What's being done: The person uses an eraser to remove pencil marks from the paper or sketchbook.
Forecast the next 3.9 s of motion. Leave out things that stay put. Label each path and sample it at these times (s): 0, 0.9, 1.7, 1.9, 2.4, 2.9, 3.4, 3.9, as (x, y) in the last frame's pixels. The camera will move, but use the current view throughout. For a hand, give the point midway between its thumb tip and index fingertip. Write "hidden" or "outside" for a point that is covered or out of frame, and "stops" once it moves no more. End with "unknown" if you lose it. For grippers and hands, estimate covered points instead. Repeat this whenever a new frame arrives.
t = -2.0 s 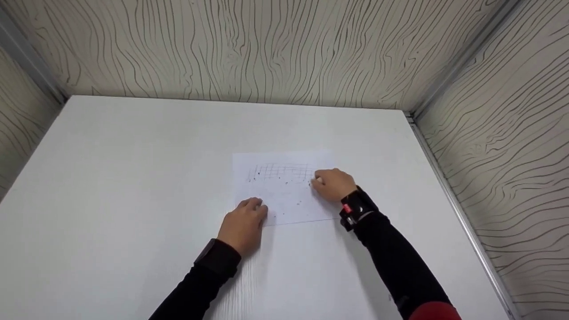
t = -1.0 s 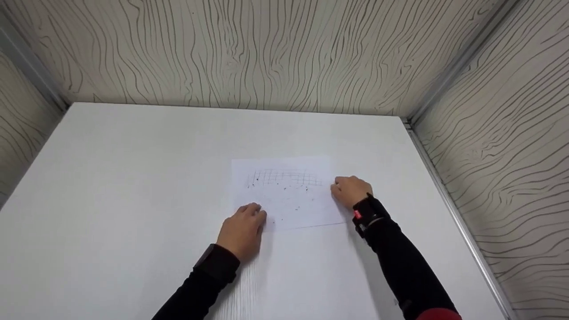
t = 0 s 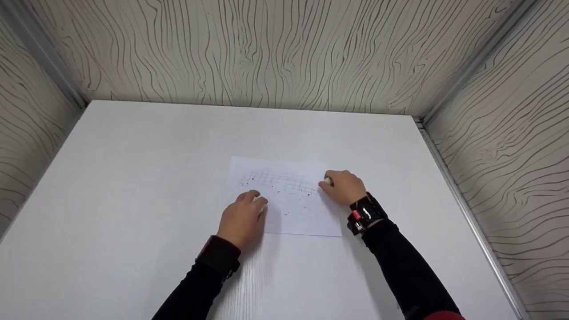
small white eraser: (327, 181) (311, 189) (323, 181) (316, 186) (324, 183) (325, 180) (322, 175) (319, 176)
left hand: (275, 217) (305, 231) stops

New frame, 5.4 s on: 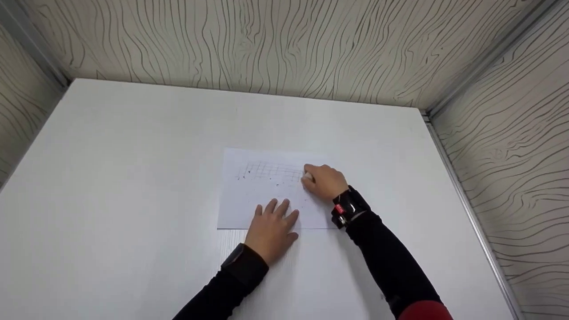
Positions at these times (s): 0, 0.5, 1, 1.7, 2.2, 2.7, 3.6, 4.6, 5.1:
small white eraser: (308, 176) (303, 177) (302, 175) (305, 173) (311, 176) (319, 178) (333, 180) (321, 177) (297, 179)
left hand: (304, 230) (304, 231) (305, 232) (304, 231) (303, 231) (304, 232) (303, 230) (282, 227) (283, 228)

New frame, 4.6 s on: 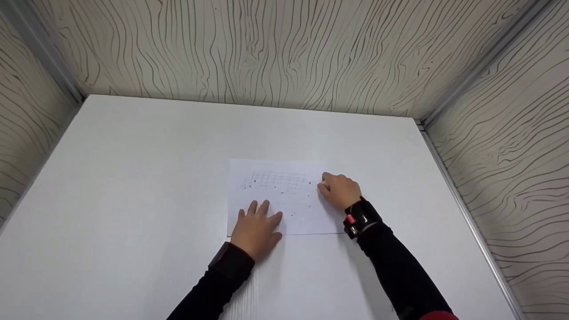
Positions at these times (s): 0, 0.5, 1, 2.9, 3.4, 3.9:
small white eraser: (324, 183) (300, 185) (307, 177) (304, 173) (309, 172) (300, 181)
right hand: (326, 195) (307, 197) (311, 189) (311, 183) (314, 186) (307, 192)

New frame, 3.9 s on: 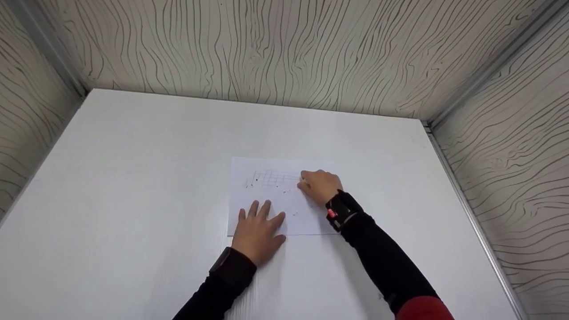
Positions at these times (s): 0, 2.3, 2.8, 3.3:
small white eraser: (302, 181) (304, 178) (307, 186) (335, 183)
right hand: (310, 193) (317, 190) (319, 198) (340, 197)

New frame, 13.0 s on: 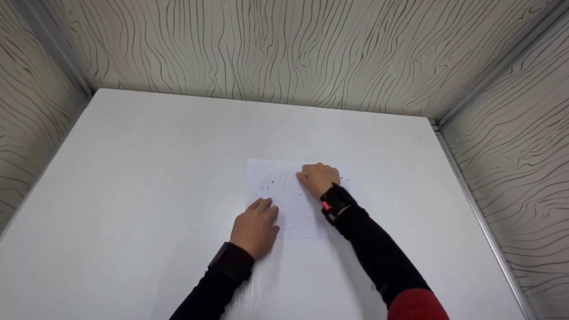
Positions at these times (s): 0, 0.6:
small white eraser: (302, 172) (295, 183)
right hand: (312, 186) (303, 193)

